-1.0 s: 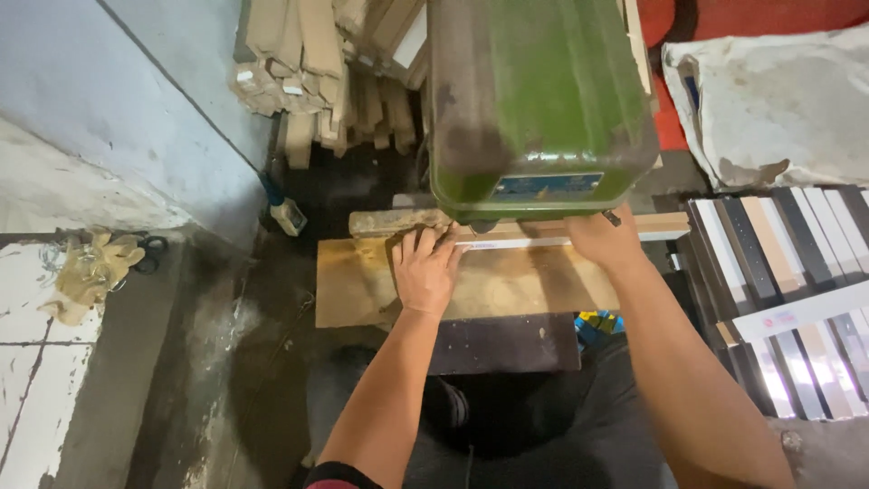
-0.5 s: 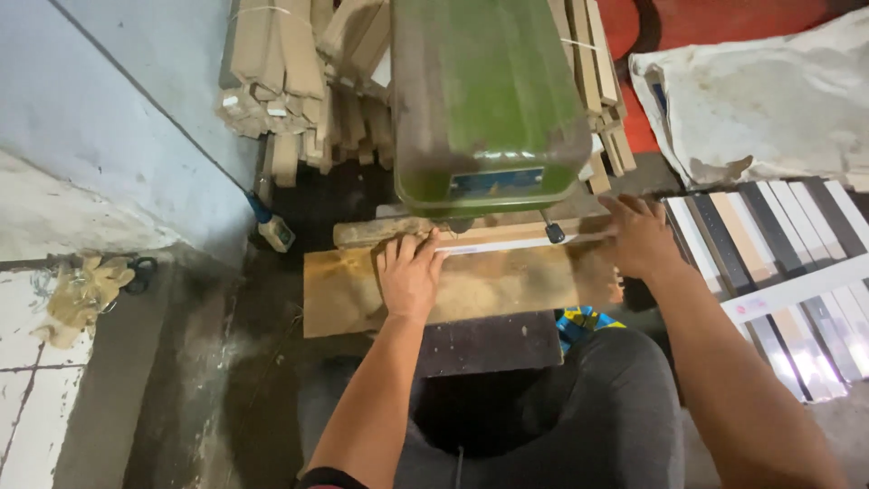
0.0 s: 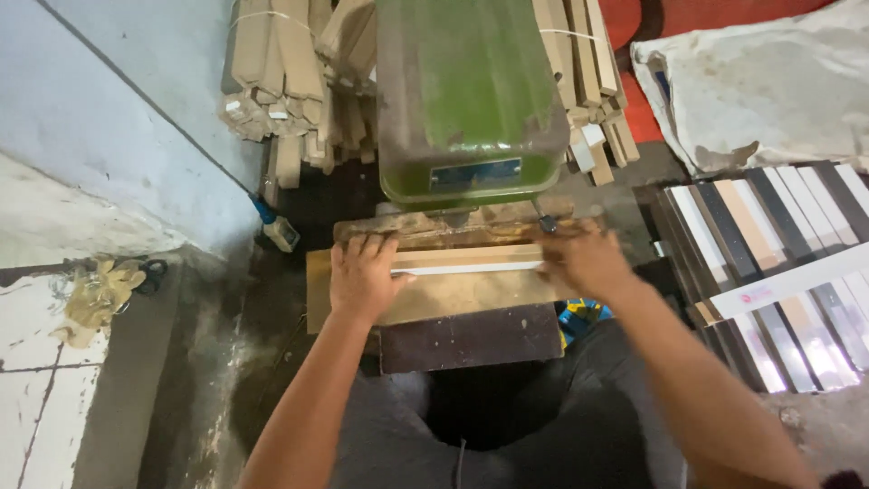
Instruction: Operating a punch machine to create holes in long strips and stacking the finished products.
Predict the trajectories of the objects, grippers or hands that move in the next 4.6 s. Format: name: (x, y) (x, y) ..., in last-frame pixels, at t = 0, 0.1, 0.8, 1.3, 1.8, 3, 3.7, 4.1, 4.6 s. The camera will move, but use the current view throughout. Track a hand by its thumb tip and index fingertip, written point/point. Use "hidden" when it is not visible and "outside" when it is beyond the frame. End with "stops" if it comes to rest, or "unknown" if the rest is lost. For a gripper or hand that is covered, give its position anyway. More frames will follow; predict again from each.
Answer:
bundle of long tan and white wooden strips: (464, 259) (432, 267) (380, 254) (382, 255) (380, 253) (383, 252) stops
machine lever with black knob: (547, 223) (547, 223) (547, 223) (547, 223) (547, 223) (556, 220) (535, 225) (567, 222) (543, 226)
left hand: (409, 279)/(394, 246) (418, 283)/(409, 249) (421, 260)/(416, 235) (446, 253)/(436, 231) (444, 252)/(436, 232) (445, 254)/(439, 230) (445, 246)/(442, 229) stops
right hand: (540, 268)/(538, 250) (505, 277)/(506, 260) (483, 254)/(494, 227) (487, 255)/(500, 227) (487, 252)/(501, 225) (543, 213)/(538, 229) (543, 222)/(535, 229) (531, 217)/(532, 237) (558, 224)/(539, 228)

